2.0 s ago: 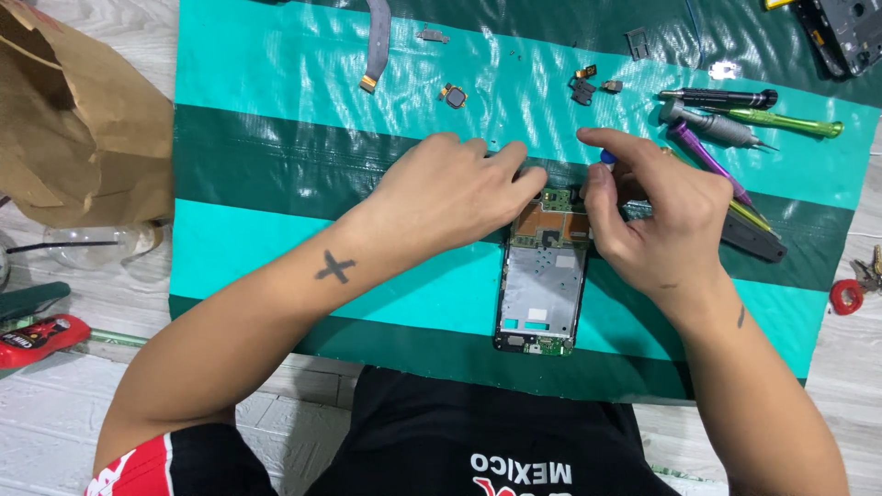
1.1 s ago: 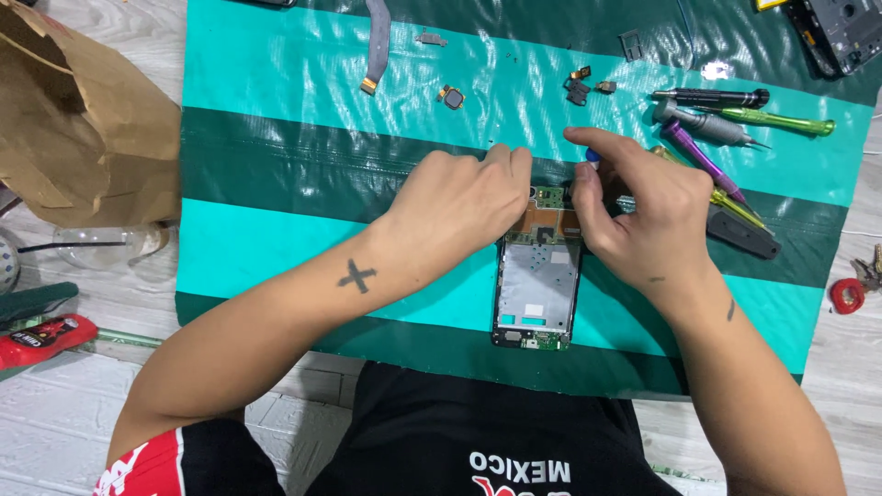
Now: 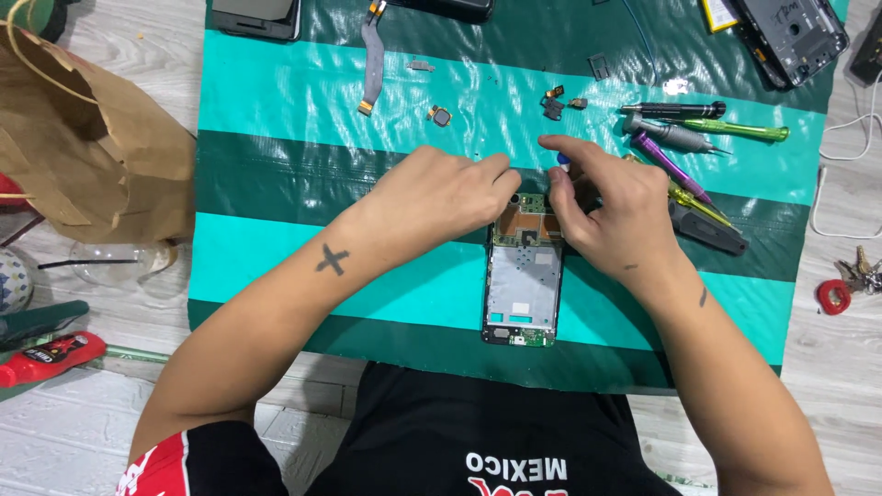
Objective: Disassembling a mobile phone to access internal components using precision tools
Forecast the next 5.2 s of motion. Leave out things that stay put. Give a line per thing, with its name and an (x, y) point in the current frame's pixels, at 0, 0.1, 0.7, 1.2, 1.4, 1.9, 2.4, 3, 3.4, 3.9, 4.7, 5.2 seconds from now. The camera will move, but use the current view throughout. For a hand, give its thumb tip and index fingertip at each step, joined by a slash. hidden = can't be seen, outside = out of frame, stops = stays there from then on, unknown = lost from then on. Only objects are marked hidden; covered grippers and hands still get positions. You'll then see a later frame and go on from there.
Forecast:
black screwdriver with blue cap: (579, 180) (579, 179) (574, 183) (573, 183) (574, 183) (574, 181) (578, 175) (600, 162) (589, 156) (583, 160) (589, 162) (585, 167)
left hand: (475, 180)/(489, 187) (476, 178)/(487, 185) (487, 190)/(487, 187) (468, 144)/(465, 137) (465, 147)/(463, 140) (472, 128)/(477, 133) (458, 70)/(483, 67) (523, 222)/(525, 193) (530, 236)/(536, 202) (531, 238)/(532, 206) (550, 220)/(537, 213) (550, 220)/(541, 216)
right hand: (561, 168)/(541, 144) (561, 168)/(541, 144) (553, 172)/(534, 145) (552, 172)/(533, 145) (554, 172)/(534, 145) (553, 173)/(533, 143) (557, 170)/(546, 136) (606, 130)/(612, 121) (600, 122)/(598, 116) (587, 127)/(584, 117) (593, 127)/(590, 120) (586, 133)/(587, 126)

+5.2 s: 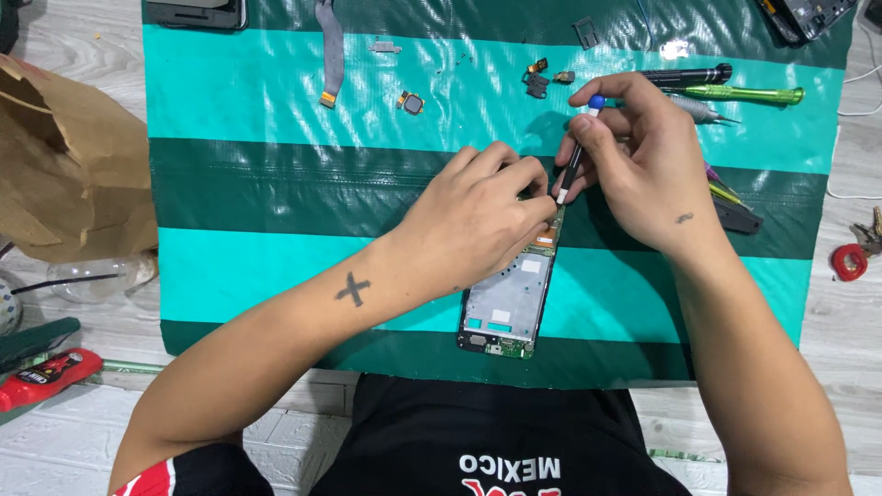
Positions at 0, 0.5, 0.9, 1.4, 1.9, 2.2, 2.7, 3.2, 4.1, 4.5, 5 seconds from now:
black screwdriver with blue cap: (576, 154) (575, 157) (575, 157) (571, 159) (561, 162) (555, 170) (583, 167) (603, 178) (585, 187) (610, 169) (621, 163)
thin white antenna cable: hidden hidden hidden (552, 223) (525, 190) (520, 179) (507, 169) (529, 169) (503, 174) (528, 156) (529, 146)
left hand: (540, 214)/(530, 211) (533, 209)/(532, 212) (550, 202)/(533, 221) (544, 213)/(538, 206) (521, 190)/(514, 194) (520, 176)/(512, 184) (513, 147)/(514, 157) (528, 166)/(534, 169) (517, 172)/(481, 164) (504, 168)/(464, 152) (493, 155)/(471, 140)
right hand: (575, 116)/(575, 107) (572, 118)/(569, 114) (571, 123)/(566, 111) (571, 123)/(568, 112) (564, 131)/(563, 120) (551, 145)/(557, 122) (587, 130)/(572, 127) (536, 165)/(548, 165) (539, 162)/(548, 158) (567, 140)/(576, 140) (577, 130)/(583, 133)

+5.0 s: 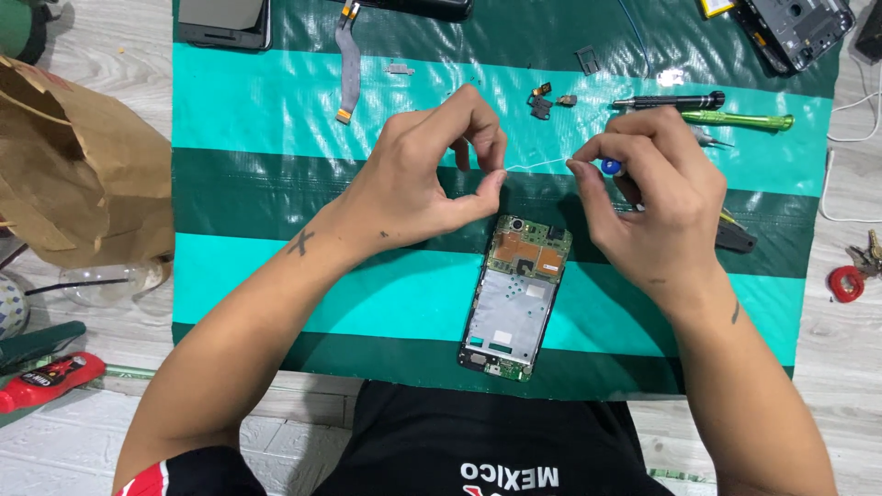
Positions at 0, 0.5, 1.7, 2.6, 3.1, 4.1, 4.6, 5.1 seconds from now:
opened phone chassis with circuit board: (515, 298) (515, 298) (514, 303) (512, 299) (507, 314) (591, 287) (590, 294) (586, 296)
black screwdriver with blue cap: (622, 183) (616, 183) (626, 193) (602, 210) (583, 235) (697, 321) (685, 334) (672, 332)
thin white antenna cable: (535, 165) (548, 176) (558, 17) stops
left hand: (501, 173)/(481, 159) (524, 185)/(519, 181) (509, 230)/(523, 208) (510, 285)/(500, 205) (496, 301)/(489, 235) (533, 303)/(530, 318) (546, 319)/(556, 330) (548, 290)/(561, 302)
right hand: (581, 152)/(585, 155) (583, 172)/(587, 163) (601, 193)/(585, 202) (550, 234)/(589, 228) (534, 277)/(554, 245) (603, 304)/(690, 340) (592, 312)/(666, 342) (579, 308)/(644, 335)

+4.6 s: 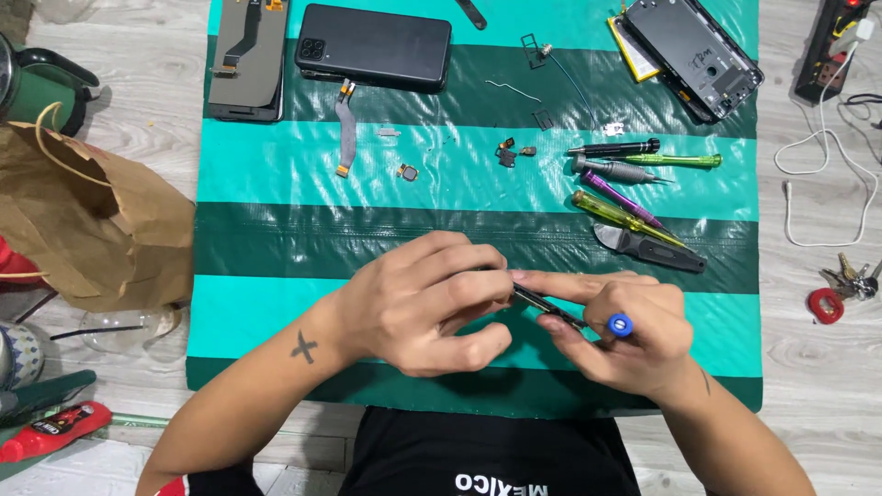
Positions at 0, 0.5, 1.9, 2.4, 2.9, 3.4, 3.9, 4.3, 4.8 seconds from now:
opened phone chassis with circuit board: (535, 300) (534, 303) (504, 267) (496, 266) (491, 261) (508, 256) (513, 264) (510, 268) (513, 271)
black screwdriver with blue cap: (615, 331) (607, 331) (573, 234) (539, 246) (562, 230) (633, 208) (634, 214) stops
left hand: (495, 318)/(504, 327) (499, 298)/(506, 304) (498, 256)/(507, 185) (491, 254)/(501, 180) (485, 248)/(500, 187) (495, 252)/(508, 178) (495, 258)/(505, 183) (496, 261)/(503, 188) (498, 261)/(503, 193)
right hand: (541, 318)/(602, 339) (532, 316)/(586, 335) (521, 248)/(562, 227) (520, 247)/(546, 237) (521, 250)/(565, 237) (589, 220)/(620, 221) (575, 233)/(625, 229) (572, 231)/(620, 227) (574, 238)/(622, 232)

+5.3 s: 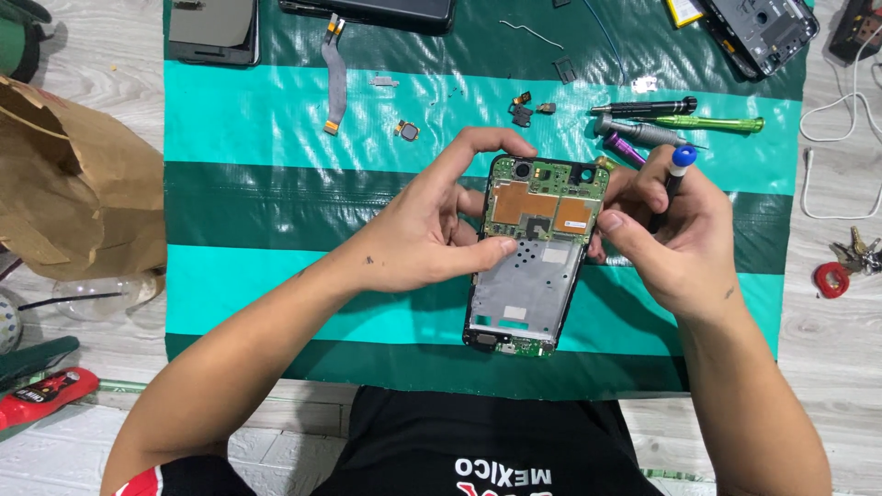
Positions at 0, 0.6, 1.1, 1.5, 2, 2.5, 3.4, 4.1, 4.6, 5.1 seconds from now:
opened phone chassis with circuit board: (535, 255) (534, 249) (526, 248) (495, 282) (491, 281) (489, 282) stops
black screwdriver with blue cap: (668, 192) (696, 192) (731, 194) (606, 189) (571, 201) (549, 205) (539, 205) (541, 205) (557, 206) (566, 203)
left hand: (518, 243)/(523, 164) (515, 237)/(521, 160) (509, 245)/(519, 170) (486, 266)/(478, 207) (484, 262)/(484, 202) (480, 267)/(483, 203) (541, 215)/(562, 115) (526, 217)/(551, 166) (535, 222)/(528, 210) (543, 217)/(535, 199)
right hand: (604, 213)/(655, 211) (714, 174)/(684, 201) (774, 190)/(749, 182) (586, 189)/(602, 184) (548, 205)/(567, 195) (522, 210)/(547, 200) (569, 204)/(551, 191) (558, 194)/(549, 197) (568, 208)/(555, 191) (549, 202)/(561, 185)

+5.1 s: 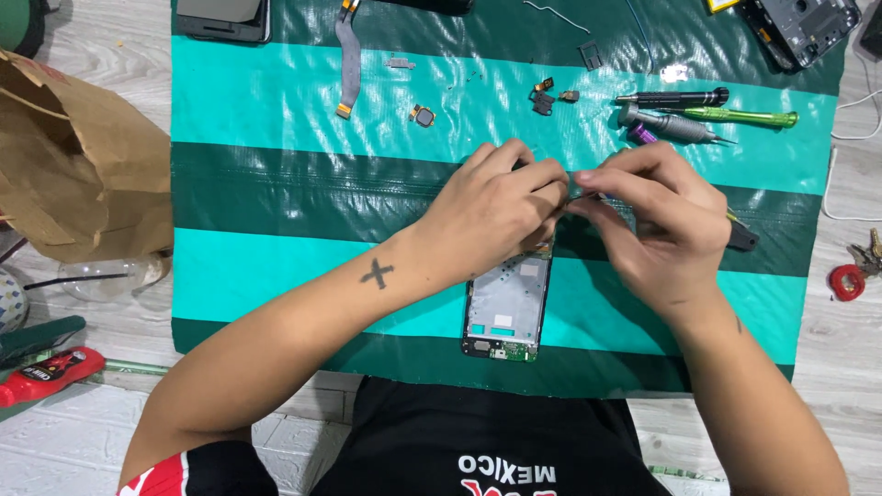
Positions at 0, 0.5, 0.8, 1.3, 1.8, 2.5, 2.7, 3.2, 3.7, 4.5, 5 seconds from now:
black screwdriver with blue cap: (590, 194) (613, 187) (628, 180) (643, 182) (637, 185) (637, 188) (634, 190) (626, 189) (623, 191) (617, 196) (602, 202)
left hand: (563, 208)/(555, 189) (568, 195)/(556, 193) (560, 191)/(549, 201) (548, 193)/(557, 190) (524, 195)/(542, 207) (539, 198)/(546, 195) (544, 196)/(549, 190) (535, 208)/(546, 198) (551, 201)/(552, 189) (452, 59)/(463, 53) (507, 280)/(517, 207)
right hand: (572, 192)/(587, 175) (625, 187)/(637, 148) (641, 174)/(669, 141) (656, 177)/(679, 140) (649, 177)/(670, 142) (647, 178)/(664, 141) (644, 178)/(657, 142) (634, 177)/(645, 146) (631, 181)/(642, 146) (623, 184)/(623, 156) (602, 186)/(597, 163)

